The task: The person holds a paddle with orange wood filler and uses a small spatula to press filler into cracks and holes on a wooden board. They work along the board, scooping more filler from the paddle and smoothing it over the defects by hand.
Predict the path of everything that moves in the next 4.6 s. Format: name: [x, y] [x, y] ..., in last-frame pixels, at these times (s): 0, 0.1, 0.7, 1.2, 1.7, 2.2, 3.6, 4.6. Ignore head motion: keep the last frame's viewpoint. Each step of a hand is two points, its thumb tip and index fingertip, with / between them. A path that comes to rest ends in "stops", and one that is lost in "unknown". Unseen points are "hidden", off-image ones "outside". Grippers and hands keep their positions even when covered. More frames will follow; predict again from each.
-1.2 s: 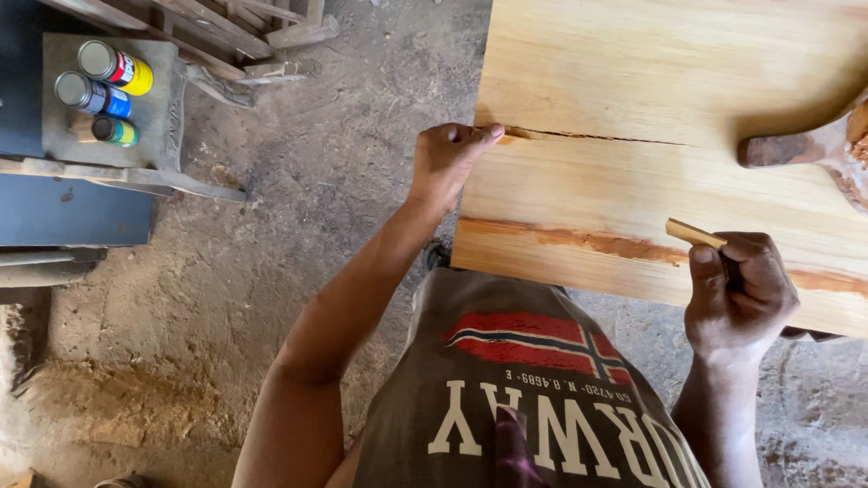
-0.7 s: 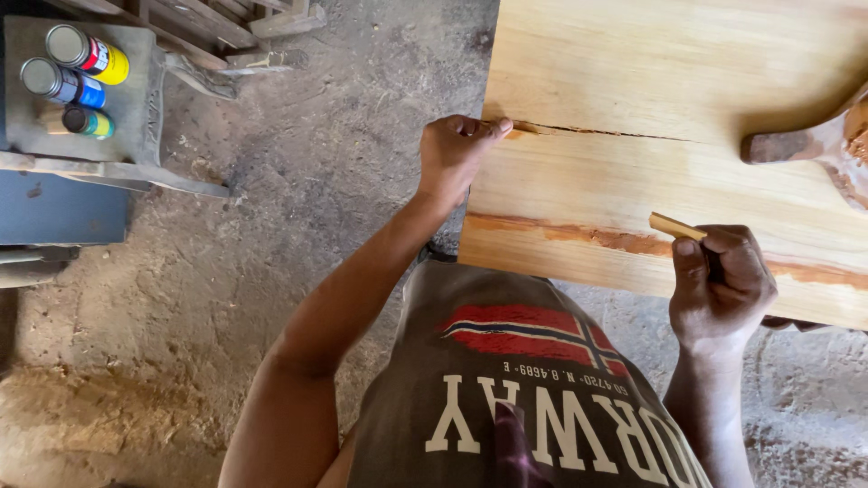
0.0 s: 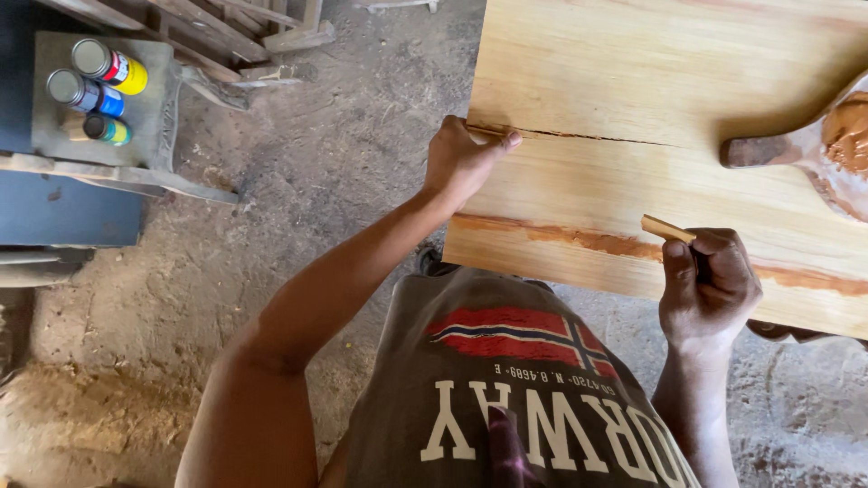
paddle with orange wood filler: [833, 146] [833, 146] [833, 146] [833, 146] [833, 146] [833, 146] [827, 143] [329, 46]
small metal spatula: hidden hidden hidden outside outside outside outside [541, 140]
small wooden sticks: [667, 229] [664, 228] [675, 233] [739, 254] outside hidden outside hidden
left hand: [520, 138]/[483, 136] [516, 135]/[477, 134] [515, 137]/[473, 136] [482, 125]/[388, 78] [684, 214]/[704, 150] [691, 179]/[714, 117] [722, 197]/[703, 172] [331, 150]/[303, 142]
right hand: [676, 240]/[679, 253] [671, 239]/[676, 251] [683, 244]/[684, 255] [755, 271]/[755, 279] outside outside outside [601, 182]/[589, 165]

